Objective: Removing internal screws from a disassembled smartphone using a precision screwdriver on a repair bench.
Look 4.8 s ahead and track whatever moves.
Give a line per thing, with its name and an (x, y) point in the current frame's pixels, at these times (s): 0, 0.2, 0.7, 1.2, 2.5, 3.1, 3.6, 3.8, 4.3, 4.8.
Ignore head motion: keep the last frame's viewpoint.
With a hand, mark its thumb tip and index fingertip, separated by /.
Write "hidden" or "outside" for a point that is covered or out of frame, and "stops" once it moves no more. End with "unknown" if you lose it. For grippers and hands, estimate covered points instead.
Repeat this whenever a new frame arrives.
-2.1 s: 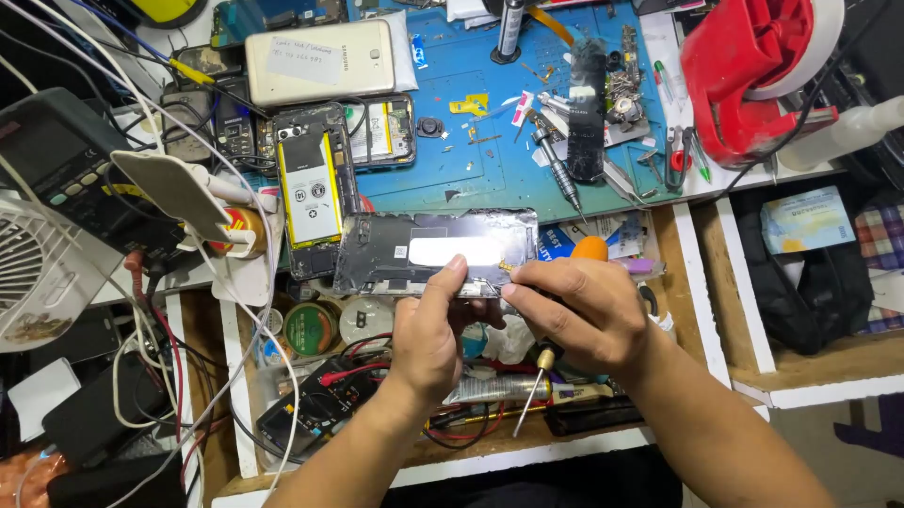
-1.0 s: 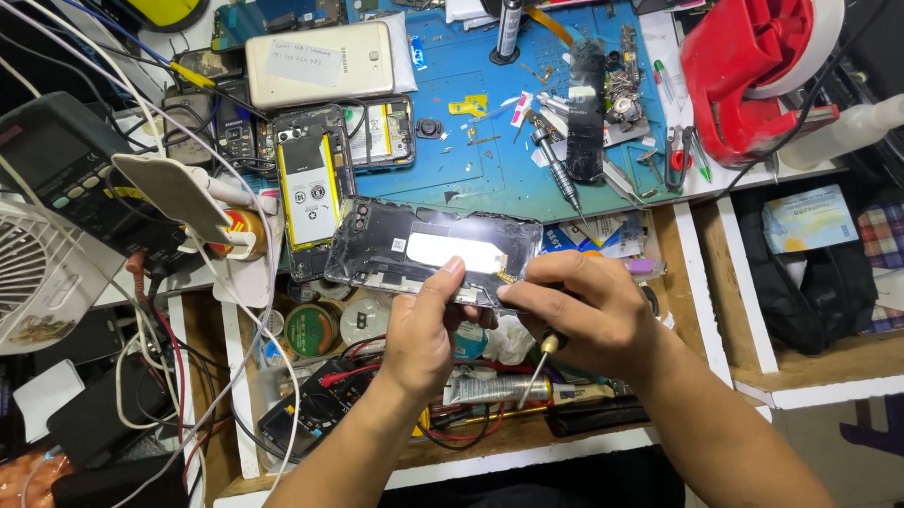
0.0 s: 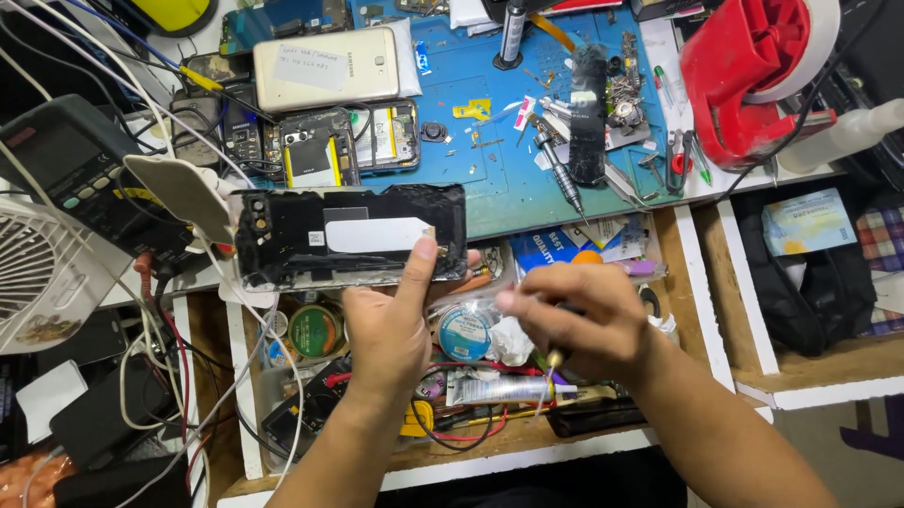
black phone back cover: (350, 236) (422, 242) (384, 227) (376, 226) (435, 234) (453, 189) (439, 177) (450, 186) (462, 189) (463, 191)
orange and black rotary tool: (565, 325) (607, 278) (586, 271) (613, 289) (589, 274) (601, 270) (619, 279) (610, 274) (636, 272) (635, 272)
left hand: (438, 234)/(465, 259) (507, 264)/(501, 265) (479, 271)/(464, 251) (463, 279)/(446, 259) (526, 290)/(517, 286) (483, 278)/(472, 253) (464, 262)/(441, 237) (474, 265)/(449, 230) (474, 274)/(443, 219) (474, 276)/(443, 220)
right hand: (521, 306)/(502, 305) (547, 256)/(561, 219) (535, 273)/(555, 253) (536, 295)/(558, 291) (544, 243)/(531, 268) (536, 263)/(547, 234) (549, 285)/(562, 239) (553, 271)/(571, 257) (545, 274)/(578, 266) (545, 271)/(580, 271)

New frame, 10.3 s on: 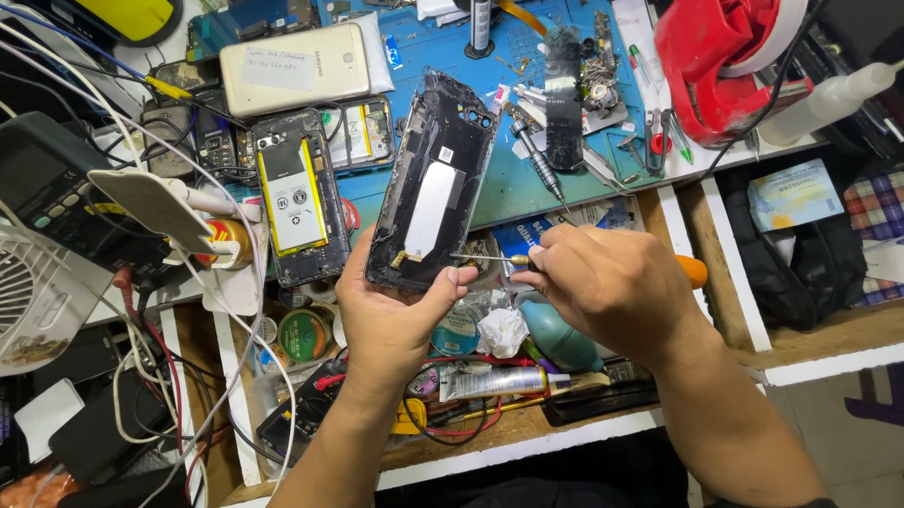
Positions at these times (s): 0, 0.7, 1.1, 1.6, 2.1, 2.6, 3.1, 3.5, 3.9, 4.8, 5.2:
black phone back cover: (432, 183) (435, 182) (434, 181) (490, 217) (492, 220) (420, 235) (364, 269) (375, 281) stops
orange and black rotary tool: (610, 265) (617, 262) (612, 263) (656, 230) (646, 234) (591, 273) (568, 277) (608, 290) stops
left hand: (455, 269)/(424, 228) (456, 268)/(427, 229) (455, 267)/(426, 224) (467, 297)/(452, 270) (463, 298)/(446, 276) (403, 272)/(437, 247) (423, 250)/(470, 258) (422, 310)/(441, 272) (455, 304)/(459, 264) stops
right hand: (517, 270)/(554, 271) (526, 258)/(564, 263) (525, 269)/(550, 254) (614, 178)/(620, 153) (601, 200)/(599, 171) (545, 238)/(559, 223) (501, 275)/(530, 256) (536, 284)/(567, 290) (541, 279)/(555, 291) (519, 284)/(551, 298) (519, 280)/(552, 294)

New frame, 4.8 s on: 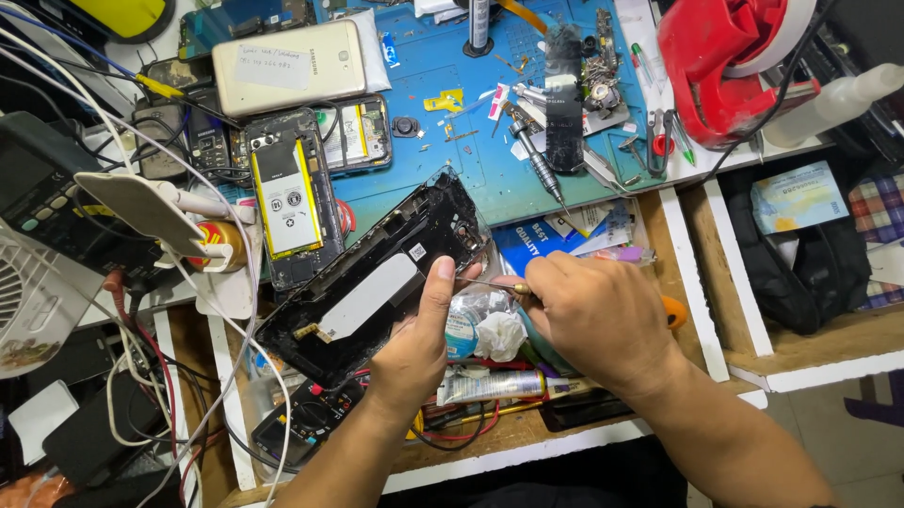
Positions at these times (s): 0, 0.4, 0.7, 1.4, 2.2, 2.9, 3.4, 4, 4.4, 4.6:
black phone back cover: (373, 279) (375, 280) (366, 275) (386, 266) (348, 264) (345, 268) (425, 287) (382, 276) stops
orange and black rotary tool: (600, 301) (602, 298) (604, 293) (575, 276) (594, 273) (589, 231) (526, 232) (441, 194) (425, 186) (424, 185)
metal tweezers and flat pry tool: (592, 162) (592, 162) (592, 162) (592, 162) (592, 162) (592, 162) (593, 164) (594, 166) (636, 157) (666, 159)
left hand: (457, 309)/(461, 264) (457, 308)/(463, 265) (453, 299)/(460, 263) (448, 293)/(460, 304) (400, 293)/(391, 202) (382, 289)/(394, 201) (458, 338)/(431, 321) (405, 297)/(421, 260) (399, 313)/(402, 301) (404, 316)/(403, 300)
right hand: (517, 287)/(550, 302) (517, 283)/(550, 297) (514, 275)/(557, 297) (515, 251)/(504, 233) (532, 263)/(524, 232) (585, 250)/(620, 191) (522, 248)/(601, 133) (605, 186)/(617, 180) (691, 165)/(690, 189) (729, 139)/(729, 162)

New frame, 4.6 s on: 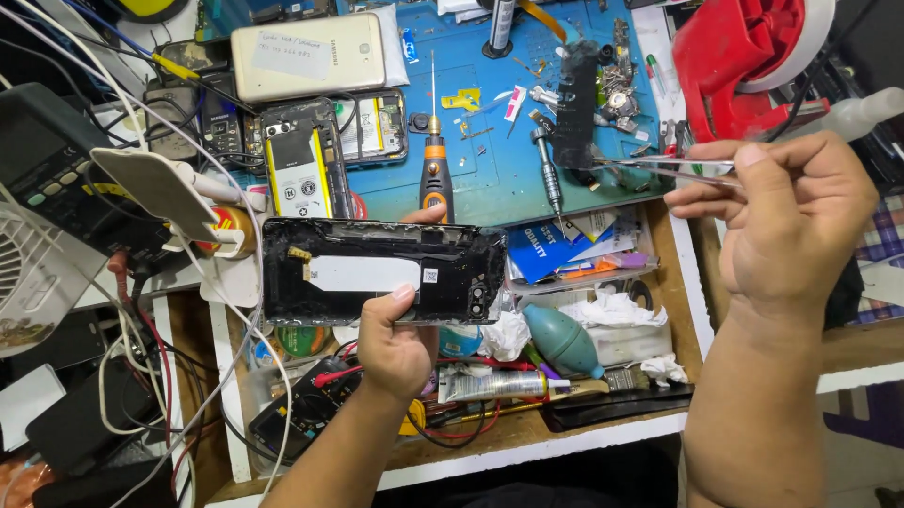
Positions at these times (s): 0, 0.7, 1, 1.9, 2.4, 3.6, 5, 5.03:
black phone back cover: (383, 272) (385, 274) (386, 276) (341, 323) (343, 337) (349, 343) (330, 339) (331, 341)
orange and black rotary tool: (435, 183) (440, 183) (438, 182) (314, 204) (296, 219) (300, 216) stops
metal tweezers and flat pry tool: (685, 168) (705, 131) (710, 155) (545, 276) (515, 295) (506, 300) (634, 178) (631, 172)
left hand: (409, 314)/(409, 297) (408, 306)/(419, 295) (414, 314)/(416, 300) (394, 308)/(381, 224) (396, 316)/(363, 234) (399, 322)/(369, 242) (389, 317)/(352, 237) (389, 318)/(357, 237)
right hand: (745, 152)/(745, 174) (715, 121)/(676, 126) (744, 139)/(732, 125) (544, 290)/(537, 264) (511, 308)/(504, 300) (499, 312)/(493, 309) (647, 188)/(651, 154) (645, 184)/(647, 150)

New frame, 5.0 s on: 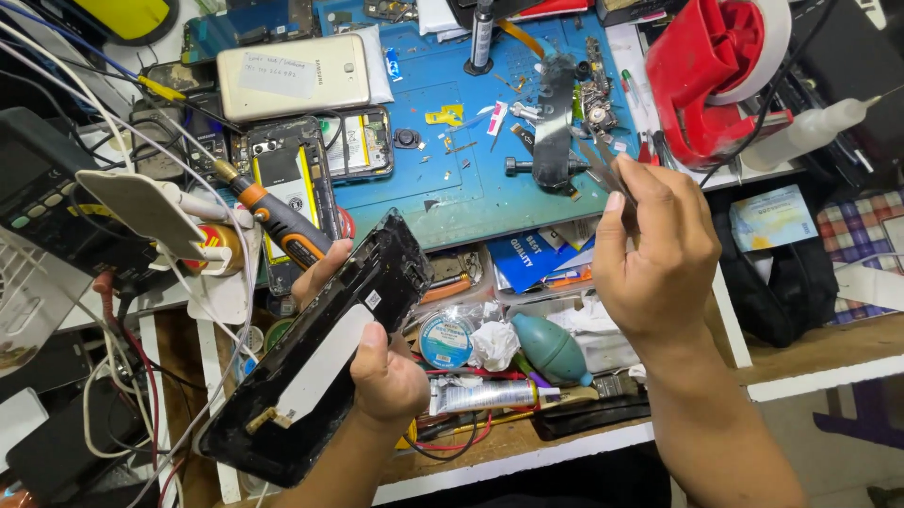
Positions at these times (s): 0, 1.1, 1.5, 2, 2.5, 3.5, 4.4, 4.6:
black phone back cover: (318, 353) (425, 295) (388, 270) (362, 253) (393, 235) (448, 245) (453, 247) (456, 247)
orange and black rotary tool: (282, 224) (495, 216) (622, 214) (539, 259) (584, 219) (615, 198) (632, 194) (631, 195)
metal tweezers and flat pry tool: (609, 181) (598, 152) stops
left hand: (376, 328)/(343, 250) (450, 318)/(456, 279) (433, 298)/(430, 210) (405, 255)/(372, 227) (430, 256)/(418, 244) (459, 277)/(411, 192) (466, 282)/(418, 196) (465, 282)/(417, 196)
right hand: (623, 192)/(623, 159) (488, 239)/(466, 231) (623, 207)/(602, 173) (519, 257)/(511, 227) (589, 222)/(555, 197) (582, 214)/(546, 223) (611, 218)/(567, 209) (612, 222)/(565, 217)

